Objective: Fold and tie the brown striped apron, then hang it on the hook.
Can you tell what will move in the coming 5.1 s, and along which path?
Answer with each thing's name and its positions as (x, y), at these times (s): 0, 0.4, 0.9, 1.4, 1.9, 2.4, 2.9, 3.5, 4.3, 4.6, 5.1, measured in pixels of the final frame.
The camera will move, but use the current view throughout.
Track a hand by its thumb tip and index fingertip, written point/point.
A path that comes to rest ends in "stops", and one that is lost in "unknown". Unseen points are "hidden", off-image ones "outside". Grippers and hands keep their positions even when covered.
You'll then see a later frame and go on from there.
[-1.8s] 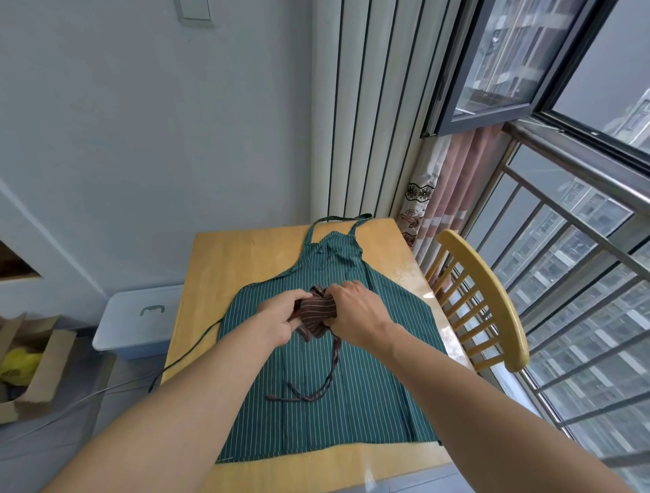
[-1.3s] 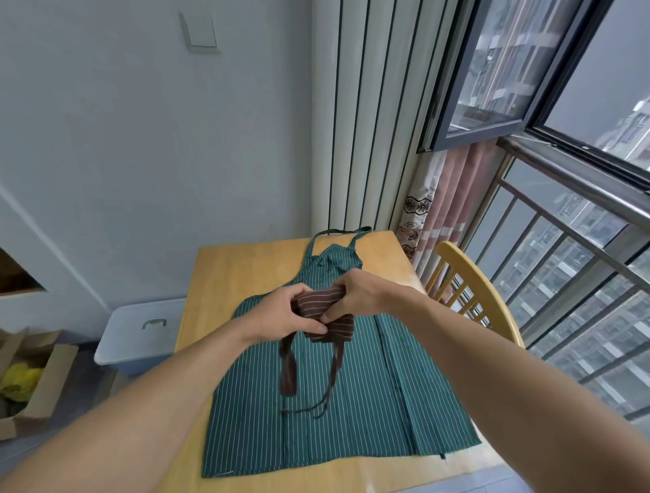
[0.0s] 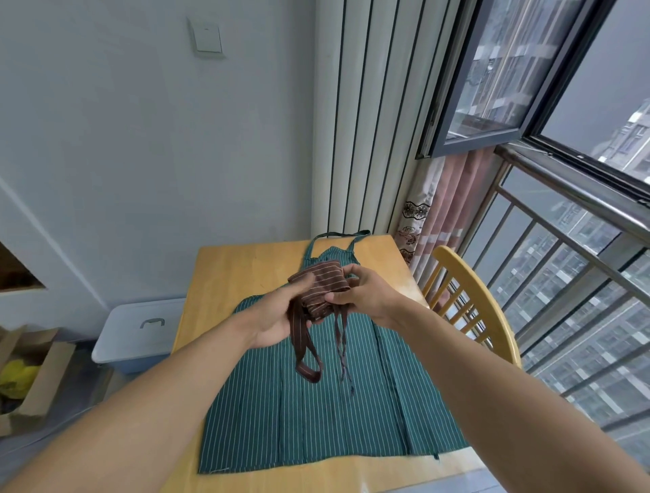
brown striped apron: (321, 290) (305, 267) (318, 277) (330, 335) (314, 293) (314, 277) (307, 262) (307, 278) (322, 294) (305, 285) (291, 297)
left hand: (320, 281)/(333, 291) (311, 280)/(314, 275) (316, 274)/(325, 286) (333, 332)/(333, 331) (320, 290)/(327, 291) (315, 276)/(324, 279) (319, 263)/(319, 272) (315, 283)/(314, 277) (323, 305)/(335, 299) (316, 288)/(317, 294) (303, 295)/(303, 301)
right hand: (327, 300)/(332, 282) (335, 299)/(332, 306) (327, 312)/(327, 326) (327, 295)/(343, 306) (332, 270)/(334, 285) (321, 281)/(331, 293) (324, 303)/(338, 314) (325, 305)/(338, 315) (334, 285)/(317, 290) (321, 311)/(315, 324) (307, 302)/(312, 303)

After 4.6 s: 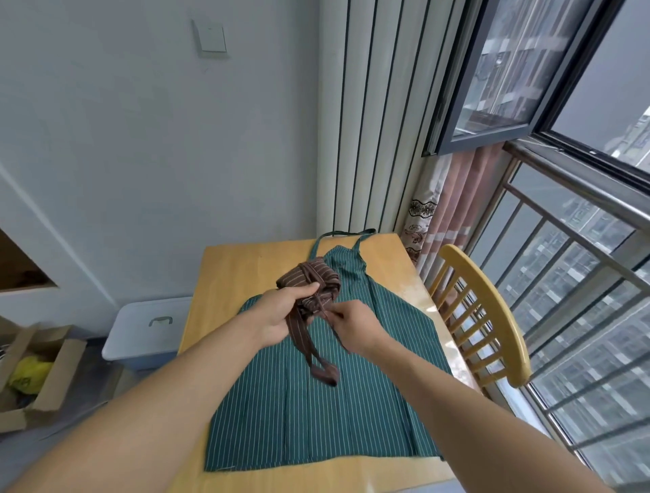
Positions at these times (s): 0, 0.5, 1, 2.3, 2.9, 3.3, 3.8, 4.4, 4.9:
brown striped apron: (311, 285) (296, 296) (284, 322) (301, 373) (297, 370) (297, 375) (296, 373) (301, 377) (303, 377)
left hand: (322, 288)/(323, 293) (309, 294)/(309, 301) (285, 315)/(292, 317) (295, 374)/(300, 358) (288, 356)/(290, 361) (294, 361)/(297, 362) (290, 350)/(294, 363) (296, 355)/(285, 370) (297, 347)/(291, 361)
right hand: (327, 311)/(320, 323) (313, 302)/(317, 302) (292, 324)/(290, 313) (309, 373)/(298, 373) (307, 367)/(305, 367) (297, 362)/(295, 359) (296, 362)/(301, 356) (304, 359)/(307, 364) (312, 378)/(306, 379)

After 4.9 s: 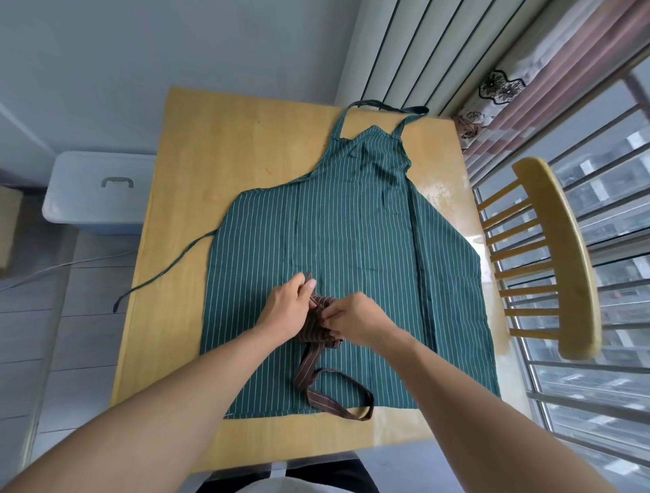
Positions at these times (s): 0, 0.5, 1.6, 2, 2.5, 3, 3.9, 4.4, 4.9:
brown striped apron: (318, 322) (314, 320) (327, 322) (331, 319) (335, 319) (338, 313) (334, 325) (335, 328) (336, 331)
left hand: (311, 281)/(302, 300) (309, 281)/(303, 300) (319, 304)/(305, 317) (308, 308)/(298, 324) (296, 305)/(298, 316) (314, 305)/(311, 321) (313, 297)/(320, 310) (324, 317)/(331, 311) (328, 308)/(330, 324)
right hand: (330, 325)/(321, 324) (329, 326)/(314, 325) (337, 305)/(354, 317) (358, 306)/(370, 328) (370, 317)/(369, 337) (329, 315)/(356, 322) (350, 311)/(355, 326) (352, 313)/(352, 306) (338, 304)/(338, 304)

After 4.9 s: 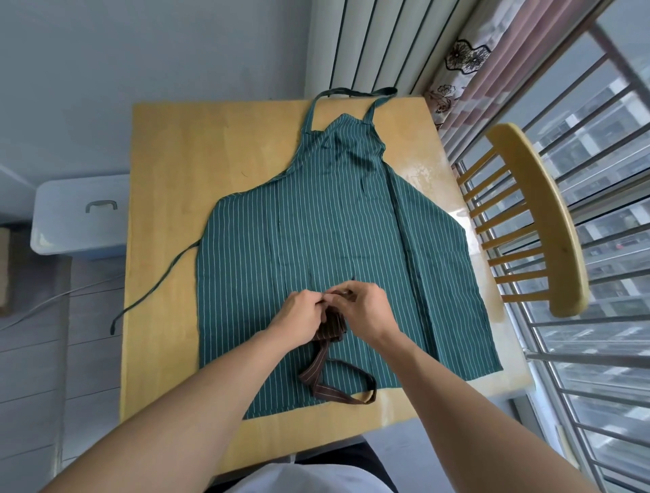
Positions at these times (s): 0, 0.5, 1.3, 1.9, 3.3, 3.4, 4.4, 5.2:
brown striped apron: (329, 322) (326, 320) (326, 323) (325, 323) (323, 325) (325, 322) (347, 310) outside
left hand: (319, 301)/(323, 316) (321, 300)/(325, 304) (321, 307)/(327, 310) (320, 311)/(309, 309) (305, 318)/(299, 332) (307, 316)/(301, 329) (347, 277)/(349, 303) outside
right hand: (327, 296)/(327, 296) (331, 302)/(339, 290) (332, 310)/(324, 305) (333, 308)/(333, 316) (350, 309)/(356, 319) (351, 310)/(356, 324) (363, 295)/(354, 278) outside

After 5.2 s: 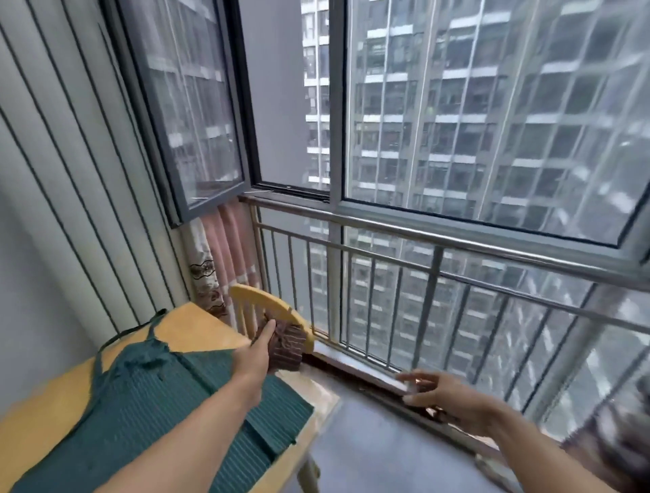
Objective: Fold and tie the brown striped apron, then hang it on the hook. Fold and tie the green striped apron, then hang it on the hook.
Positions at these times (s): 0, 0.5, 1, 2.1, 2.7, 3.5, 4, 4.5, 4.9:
brown striped apron: (284, 345) (561, 409) outside hidden hidden hidden hidden hidden hidden
left hand: (278, 323)/(278, 351) (526, 387)/(536, 407) outside unknown
right hand: (405, 414)/(399, 390) outside outside unknown

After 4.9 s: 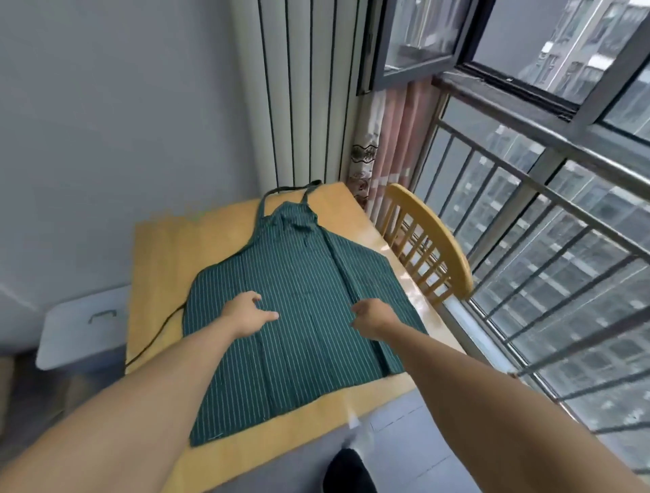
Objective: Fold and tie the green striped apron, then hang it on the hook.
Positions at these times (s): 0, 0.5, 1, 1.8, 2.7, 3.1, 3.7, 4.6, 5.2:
green striped apron: (297, 307) (296, 303) (261, 304) (256, 319) (259, 303) (257, 291) (251, 292) (251, 298) (252, 297)
left hand: (278, 316)/(259, 299) (298, 360)/(271, 313) (258, 318)/(249, 307) (209, 310)/(201, 309) (228, 260)/(218, 253) (225, 255)/(221, 264) (219, 266)/(216, 265) (211, 268)/(214, 265) (213, 271)/(214, 266)
right hand: (354, 321)/(355, 309) (389, 325)/(423, 323) (272, 308)/(264, 287) (309, 293)/(312, 295) (277, 221)/(281, 227) (265, 183)/(270, 182) (264, 187)/(258, 182) (257, 207)/(265, 207) (243, 209)/(248, 213)

